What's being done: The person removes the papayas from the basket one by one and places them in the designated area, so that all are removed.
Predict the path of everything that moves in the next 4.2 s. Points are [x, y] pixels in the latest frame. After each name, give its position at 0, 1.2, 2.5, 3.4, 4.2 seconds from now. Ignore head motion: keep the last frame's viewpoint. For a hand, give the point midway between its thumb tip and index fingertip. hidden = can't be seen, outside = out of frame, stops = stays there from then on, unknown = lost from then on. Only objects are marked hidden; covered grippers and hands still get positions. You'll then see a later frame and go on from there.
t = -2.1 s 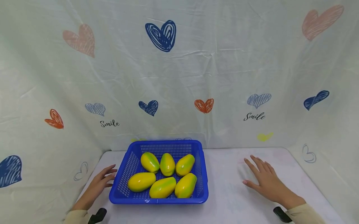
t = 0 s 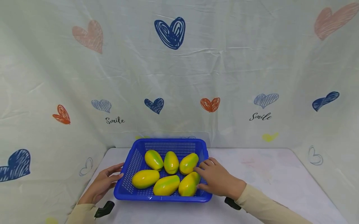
yellow-green papaya: [189, 185] [187, 186] [189, 182] [213, 170] [238, 170]
right hand: [194, 180] [184, 189] [185, 187] [208, 175] [233, 175]

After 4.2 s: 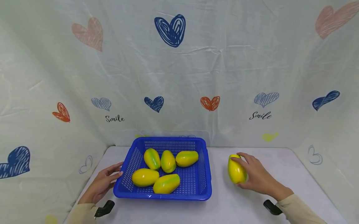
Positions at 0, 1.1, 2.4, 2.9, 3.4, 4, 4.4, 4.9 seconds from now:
right hand: [233, 174] [238, 175] [237, 174] [233, 169] [221, 163] [205, 159] [194, 159] [187, 159]

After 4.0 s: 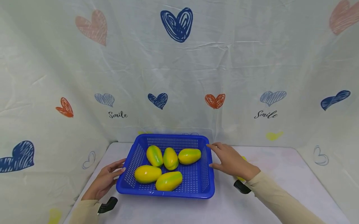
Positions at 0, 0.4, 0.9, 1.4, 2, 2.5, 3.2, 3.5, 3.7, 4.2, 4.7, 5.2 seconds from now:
yellow-green papaya: [190, 156] [190, 156] [188, 157] [187, 156] [187, 163] [190, 167] [190, 169] [190, 163] [193, 161] [216, 155] [242, 158] [258, 161]
right hand: [208, 157] [197, 157] [190, 157] [186, 159] [183, 168] [186, 173] [187, 174] [186, 172] [189, 170] [212, 161] [238, 164] [254, 166]

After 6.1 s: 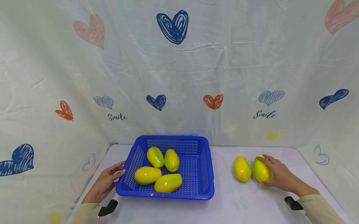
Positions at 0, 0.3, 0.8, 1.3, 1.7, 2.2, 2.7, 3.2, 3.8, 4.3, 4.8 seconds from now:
right hand: [259, 174] [257, 173] [256, 174] [256, 173] [256, 172] [249, 166] [232, 164] [216, 167] [197, 172] [184, 177] [172, 184]

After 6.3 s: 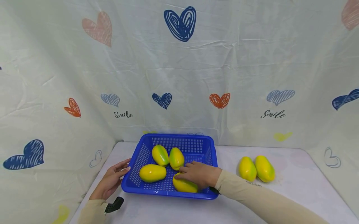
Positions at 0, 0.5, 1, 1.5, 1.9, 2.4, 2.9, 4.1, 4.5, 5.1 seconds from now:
yellow-green papaya: [186, 183] [191, 184] [193, 184] [192, 175] [201, 167] [221, 168] [241, 170] [280, 165] [288, 167] [287, 172]
right hand: [183, 187] [188, 187] [189, 187] [188, 176] [198, 170] [219, 170] [238, 171] [280, 168] [287, 170] [287, 174]

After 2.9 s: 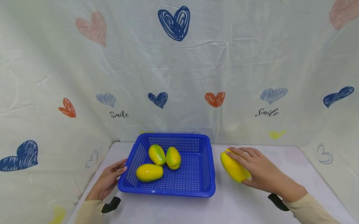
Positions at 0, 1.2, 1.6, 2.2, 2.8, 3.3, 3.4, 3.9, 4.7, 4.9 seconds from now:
yellow-green papaya: [236, 167] [274, 162] [282, 164] [280, 169] [277, 170] [277, 169] [278, 169] [279, 170] [278, 173] [278, 173]
right hand: [233, 169] [274, 166] [281, 167] [281, 171] [278, 171] [277, 170] [277, 170] [279, 171] [275, 166] [267, 163]

